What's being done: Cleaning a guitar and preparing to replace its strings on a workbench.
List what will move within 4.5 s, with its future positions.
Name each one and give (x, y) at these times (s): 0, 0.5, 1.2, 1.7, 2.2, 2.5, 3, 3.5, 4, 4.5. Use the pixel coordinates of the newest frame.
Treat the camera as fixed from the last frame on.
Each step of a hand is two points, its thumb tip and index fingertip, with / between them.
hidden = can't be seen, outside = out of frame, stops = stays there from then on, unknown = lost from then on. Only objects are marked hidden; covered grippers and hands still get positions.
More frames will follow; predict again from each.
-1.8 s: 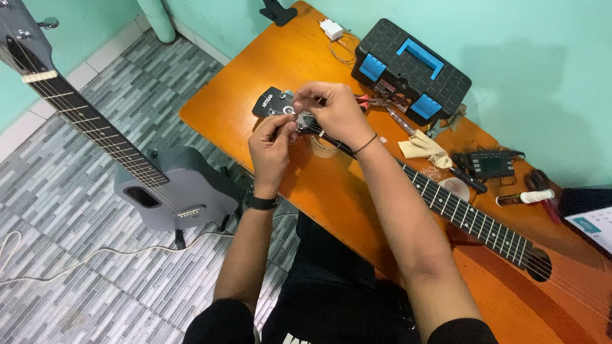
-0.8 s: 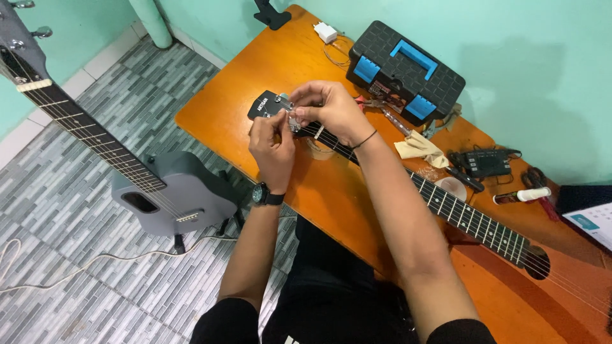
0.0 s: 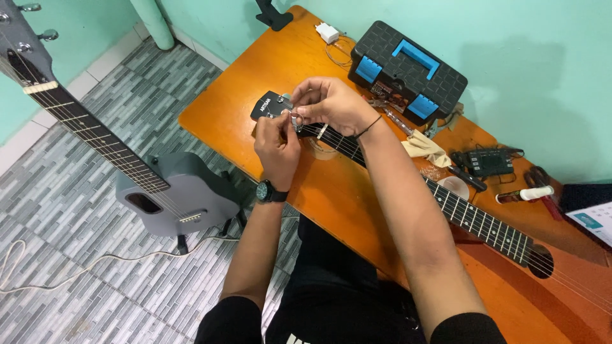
right hand: (297, 112)/(291, 96) (299, 115)/(290, 106) (313, 107)/(302, 110) (305, 109)/(299, 111) (313, 105)/(311, 106) (310, 96)/(306, 101) (306, 99)/(304, 99) (311, 118)/(303, 114) (300, 118)/(292, 115) (308, 107)/(304, 107)

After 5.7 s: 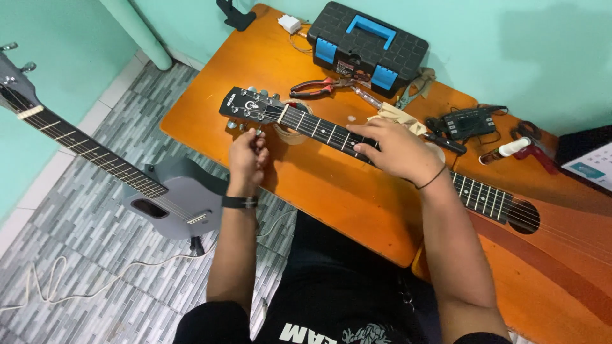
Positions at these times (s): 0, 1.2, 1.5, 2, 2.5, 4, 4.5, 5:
left hand: (252, 129)/(261, 136) (260, 130)/(258, 142) (256, 127)/(261, 133) (345, 169)/(339, 136) (328, 154)/(318, 121) (433, 211)/(456, 183) (386, 182)/(402, 153) (352, 166)/(354, 134)
right hand: (358, 145)/(347, 130) (354, 141)/(344, 126) (352, 142)/(344, 126) (346, 166)/(348, 136) (505, 225)/(534, 204) (436, 206)/(463, 180) (458, 215)/(485, 193) (494, 216)/(511, 198)

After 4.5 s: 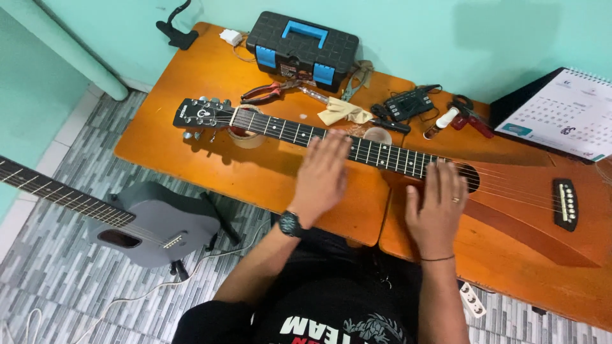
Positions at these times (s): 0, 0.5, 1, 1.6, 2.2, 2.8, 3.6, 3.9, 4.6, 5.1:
pale yellow cloth: (342, 112) (342, 112) (337, 114) (337, 138) (356, 136) (241, 110) (286, 120) (366, 139) (544, 176) (596, 196)
left hand: (342, 168)/(350, 138) (308, 158)/(302, 127) (297, 183)/(301, 168) (332, 142)/(321, 121) (267, 148)/(273, 142) (220, 146)/(266, 136) (216, 150)/(271, 138) (220, 156)/(271, 140) (236, 150)/(275, 145) (240, 149)/(276, 144)
right hand: (411, 187)/(429, 162) (438, 180)/(450, 162) (349, 117)/(347, 113) (340, 136)/(342, 131) (359, 156)/(356, 142) (236, 145)/(244, 118) (275, 162)/(288, 132) (350, 177)/(367, 150) (530, 204)/(541, 182) (587, 217)/(586, 209)

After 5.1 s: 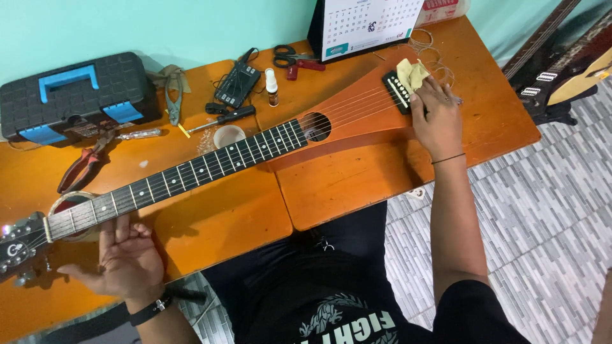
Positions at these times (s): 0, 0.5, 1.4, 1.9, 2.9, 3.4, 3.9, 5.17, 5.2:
pale yellow cloth: (411, 75) (428, 69) (300, 102) (220, 123) (163, 151) (169, 149) stops
left hand: (65, 272)/(115, 227) (71, 261)/(115, 230) (73, 264)/(111, 215) (70, 261)/(107, 237) (75, 260)/(108, 224) (112, 241)/(120, 213) (117, 238)/(119, 211) (62, 213)/(69, 181) (49, 213)/(57, 181)
right hand: (416, 96)/(413, 88) (445, 88)/(428, 76) (297, 113)/(303, 118) (204, 113)/(196, 115) (154, 156)/(160, 150) (262, 168)/(258, 128) (251, 183)/(247, 144) (279, 173)/(259, 124) (279, 174)/(259, 123)

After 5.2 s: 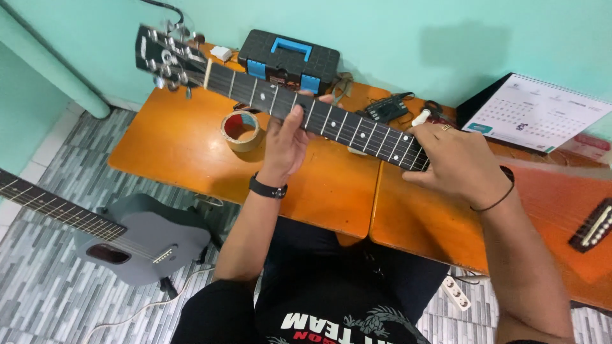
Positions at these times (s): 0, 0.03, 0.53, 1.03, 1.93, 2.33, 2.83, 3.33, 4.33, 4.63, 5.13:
orange-brown travel guitar: (406, 153) (405, 151) (405, 148) (435, 78) (95, 166) (29, 192) (68, 186) (116, 183) outside outside (20, 217)
grey acoustic guitar: (104, 228) (104, 228) (104, 228) (104, 228) (104, 228) (104, 228) (106, 220) (57, 253) outside outside outside
left hand: (298, 109)/(310, 94) (297, 103)/(310, 90) outside outside (154, 253)/(73, 180) (78, 297)/(65, 219) (54, 178)/(38, 191) outside outside outside outside
right hand: (406, 177)/(418, 135) (406, 177)/(420, 134) (392, 191)/(402, 136) (380, 121)/(418, 22) (31, 196)/(42, 116) (38, 228)/(0, 162) (50, 224)/(67, 220) (105, 227)/(116, 227) outside outside (8, 225)/outside

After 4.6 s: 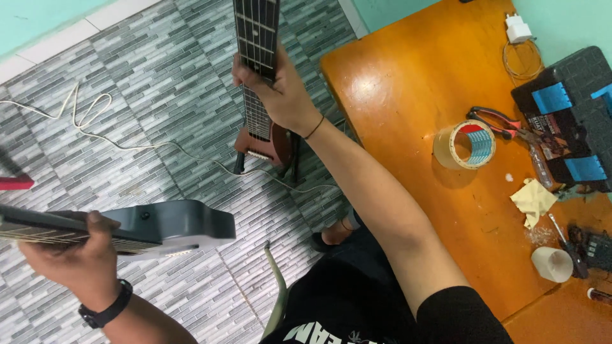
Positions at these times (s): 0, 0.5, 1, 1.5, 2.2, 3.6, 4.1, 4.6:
orange-brown travel guitar: (258, 86) (252, 84) (257, 83) (252, 79) (256, 78) outside stops
grey acoustic guitar: (134, 244) (160, 238) (165, 236) (172, 236) (185, 230) (465, 332) outside outside
left hand: (92, 213)/(50, 224) (137, 207)/(109, 214) (146, 203)/(115, 205) (156, 208)/(135, 212) (177, 207)/(156, 210) outside unknown
right hand: (240, 74)/(237, 64) (233, 78)/(231, 59) (239, 65)/(232, 32) (231, 52)/(228, 30) (242, 56)/(249, 20) unknown

